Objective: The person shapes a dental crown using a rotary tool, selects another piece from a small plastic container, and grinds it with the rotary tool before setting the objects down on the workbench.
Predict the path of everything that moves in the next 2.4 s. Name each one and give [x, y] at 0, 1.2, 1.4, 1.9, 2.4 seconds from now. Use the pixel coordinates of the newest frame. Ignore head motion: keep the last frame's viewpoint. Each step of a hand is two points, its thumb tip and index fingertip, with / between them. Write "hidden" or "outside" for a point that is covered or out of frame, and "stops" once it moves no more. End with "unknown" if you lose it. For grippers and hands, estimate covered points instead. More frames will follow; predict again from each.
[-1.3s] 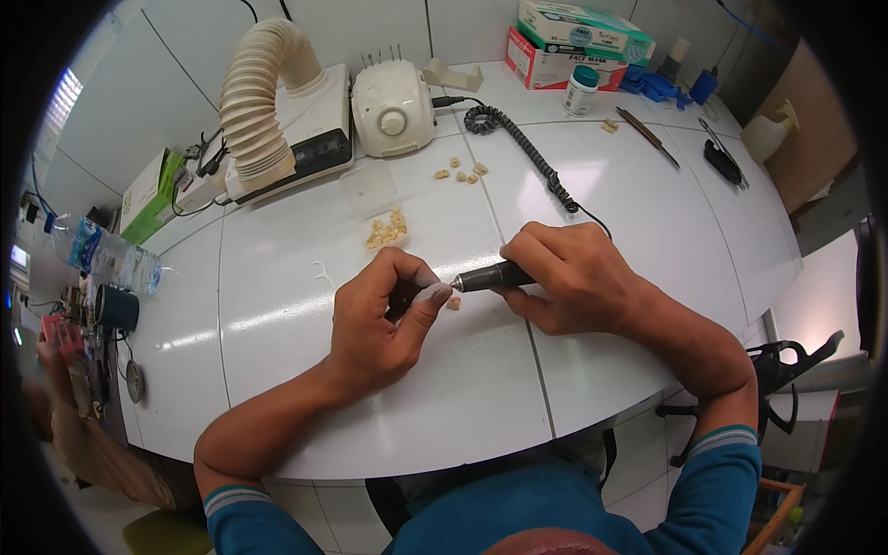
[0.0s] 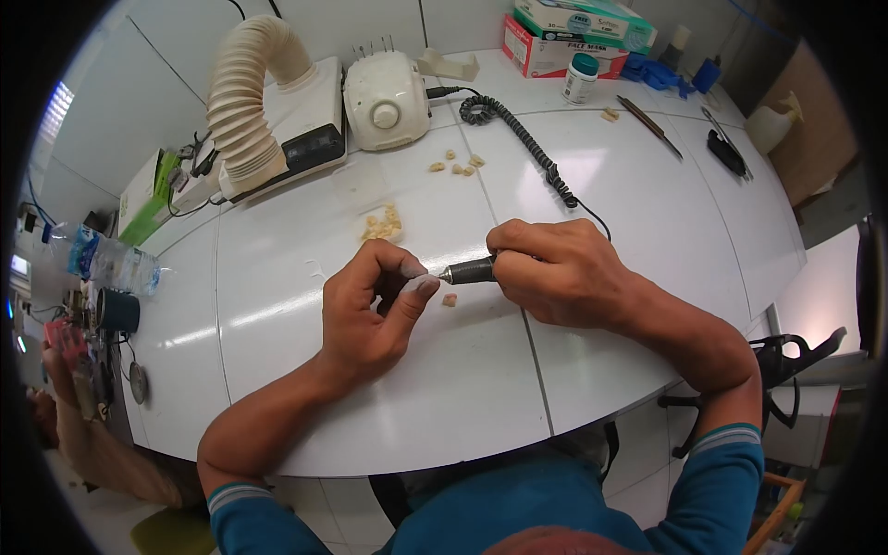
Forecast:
black rotary tool handpiece: [484, 269] [530, 215] stops
thin metal bur bit: [433, 275] [375, 23] [382, 36] [378, 44] hidden
left hand: [429, 284]/[411, 275] [360, 12]/[361, 14] [357, 23]/[365, 27] [359, 33]/[365, 36] [358, 35]/[362, 35]
right hand: [507, 273]/[510, 274] [537, 233]/[540, 198] stops

